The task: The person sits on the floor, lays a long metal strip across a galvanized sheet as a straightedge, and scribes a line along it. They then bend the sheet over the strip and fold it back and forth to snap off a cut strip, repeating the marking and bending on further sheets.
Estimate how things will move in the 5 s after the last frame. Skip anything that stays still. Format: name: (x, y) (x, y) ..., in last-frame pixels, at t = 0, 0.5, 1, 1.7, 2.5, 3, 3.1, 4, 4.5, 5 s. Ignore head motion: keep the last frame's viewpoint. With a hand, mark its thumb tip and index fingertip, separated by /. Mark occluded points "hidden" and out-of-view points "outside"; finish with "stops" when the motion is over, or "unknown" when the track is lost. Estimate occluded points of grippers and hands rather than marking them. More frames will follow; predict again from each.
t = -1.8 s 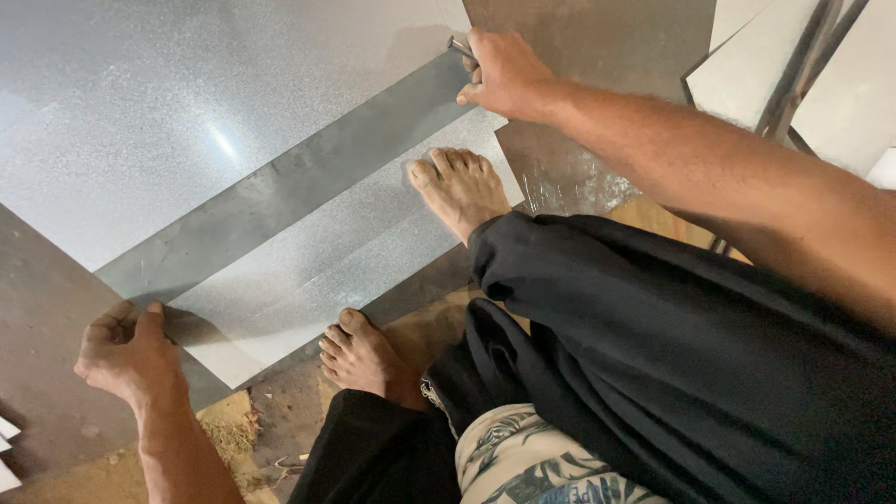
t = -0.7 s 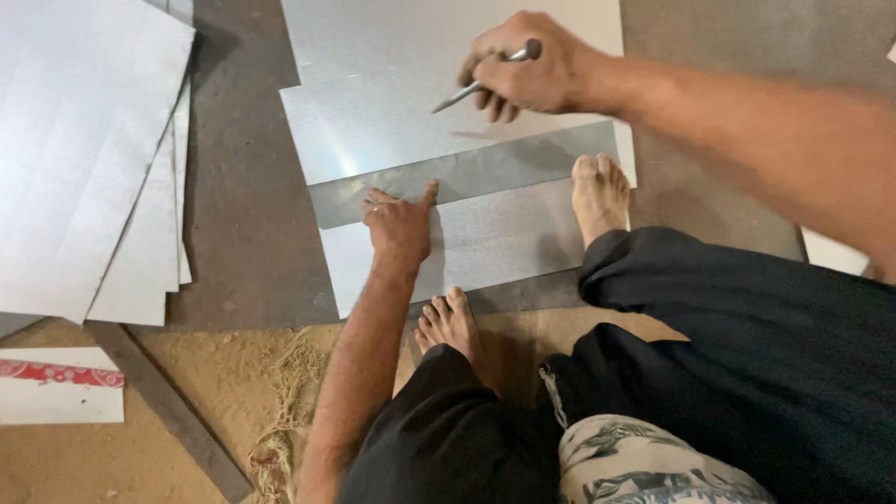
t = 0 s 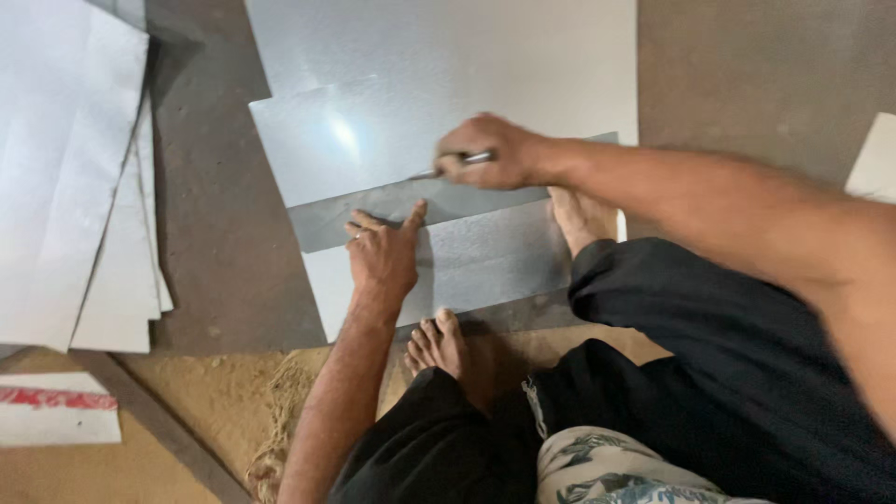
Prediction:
long grey metal strip: (451, 199) (465, 199) (475, 244) (493, 265) (463, 218) (469, 223) (470, 224) (465, 228) stops
pointed metal scribe: (451, 165) (780, 248) (697, 228) (621, 209) (637, 189) (647, 203) (648, 204) (645, 196) (627, 175) (623, 173)
galvanized metal sheet: (448, 189) (448, 189) (456, 234) (460, 260) stops
left hand: (394, 250)/(418, 201) (376, 267)/(329, 229) (354, 335)/(321, 321) (373, 325)/(362, 273) (295, 291)/(281, 275) (298, 291)/(288, 283) (298, 292)/(290, 285) (303, 296)/(291, 291) stops
right hand: (445, 180)/(447, 183) (689, 193)/(671, 188) (507, 311)/(506, 296) (598, 215)/(617, 225) (597, 176)/(612, 177) (605, 186)/(621, 178) (604, 185)/(621, 180) (600, 192)/(617, 173) (598, 192)/(616, 178) (597, 194)/(617, 185)

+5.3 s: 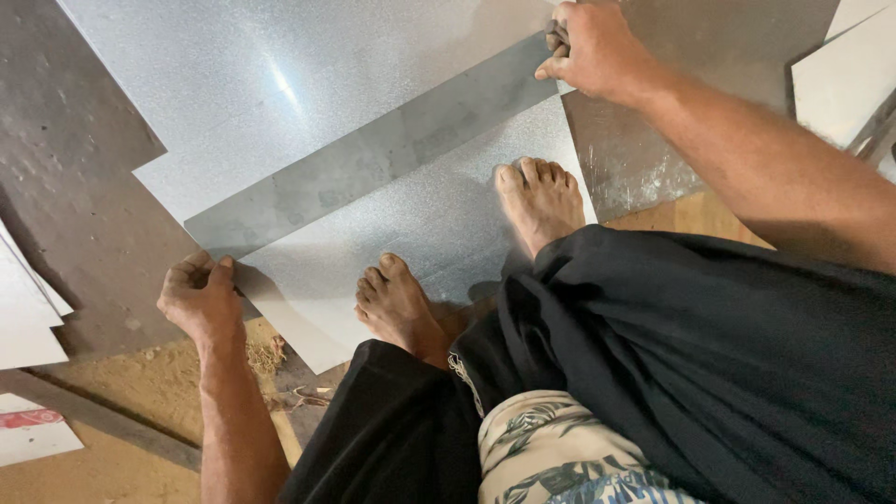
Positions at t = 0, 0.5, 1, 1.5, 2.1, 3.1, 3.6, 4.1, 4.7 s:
long grey metal strip: (374, 153) (369, 149) (359, 149) (369, 140) (369, 165) (353, 133) outside (442, 14) (458, 29)
pointed metal scribe: (557, 34) (632, 60) (551, 79) outside (224, 178) (642, 59) (716, 111) (694, 87) (668, 60)
galvanized metal sheet: (374, 182) (374, 182) (374, 182) (374, 182) (374, 182) (363, 200) hidden hidden outside
left hand: (225, 262)/(211, 256) (226, 254)/(208, 244) (294, 239)/(298, 169) (300, 225)/(301, 164) (303, 212)/(310, 167) (306, 278)/(265, 270) unknown
right hand: (531, 75)/(553, 50) (552, 71)/(533, 65) (548, 89)/(516, 62) (256, 38)/(340, 37) (208, 189)/(221, 195) (554, 78)/(551, 46) (649, 81)/(648, 75) (593, 48)/(592, 9) (567, 97)/(580, 18)

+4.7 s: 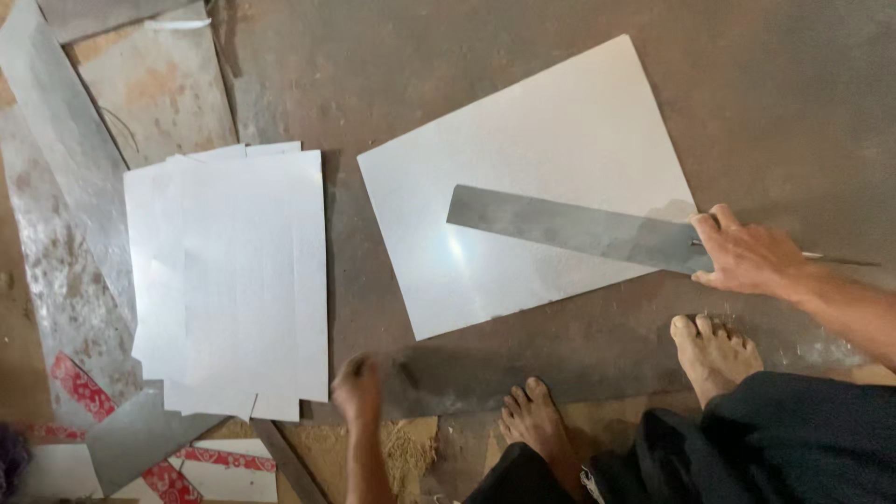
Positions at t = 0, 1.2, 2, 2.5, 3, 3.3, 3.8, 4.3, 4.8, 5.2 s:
long grey metal strip: (595, 231) (626, 247) (633, 251) (577, 272) (558, 327) (566, 321) (571, 313) (572, 355) (557, 353) (565, 362)
pointed metal scribe: (798, 253) (847, 237) (851, 237) (758, 223) (760, 264) (754, 289) (814, 279) (849, 330) (607, 297) (489, 341)
galvanized metal sheet: (525, 189) (530, 187) (526, 201) (523, 209) (518, 232) (521, 230) (520, 230) (523, 259) stops
left hand: (365, 363)/(358, 358) (408, 350)/(405, 339) (435, 347)/(431, 346) (441, 343)/(435, 335) (429, 385)/(426, 378) (446, 390)/(428, 379) (449, 389)/(428, 373) (453, 414)/(430, 395) (490, 403)/(491, 360) (505, 397)/(515, 358)
right hand: (696, 280)/(701, 222) (732, 267)/(719, 209) (746, 277)/(730, 220) (682, 270)/(651, 219) (730, 271)/(736, 246) (728, 291)/(729, 259) (738, 290)/(723, 255) (748, 327)/(747, 303) (584, 292)/(598, 295) (483, 345)/(484, 346)

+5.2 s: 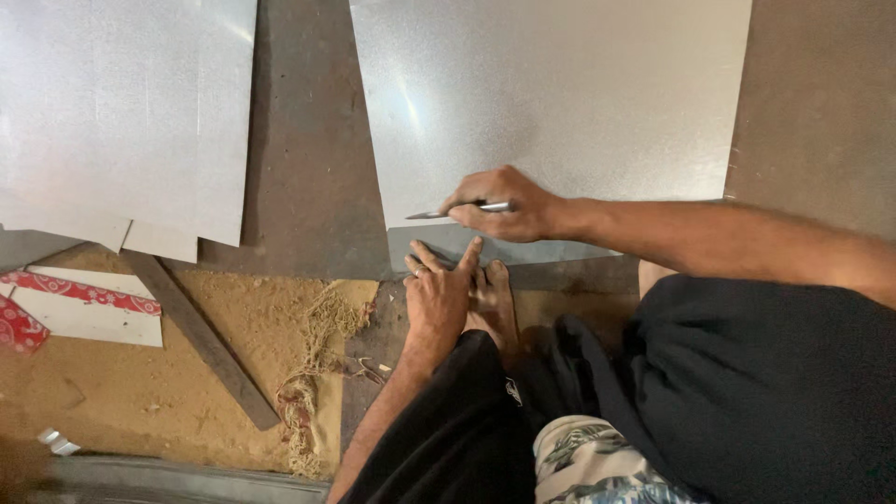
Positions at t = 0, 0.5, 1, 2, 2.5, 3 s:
long grey metal strip: (525, 251) (552, 254) (530, 239) (539, 251) (544, 182) (541, 195)
pointed metal scribe: (462, 211) (476, 227) (856, 241) (757, 211) (734, 151) (736, 195)
left hand: (452, 275)/(473, 237) (449, 273)/(471, 239) (437, 279)/(460, 238) (392, 293)/(371, 281) (358, 267)/(344, 247) (371, 258)/(366, 255)
right hand: (457, 214)/(452, 216) (480, 237)/(463, 233) (834, 235)/(811, 231) (694, 241)/(679, 197) (686, 153)/(701, 149) (694, 137)/(705, 148)

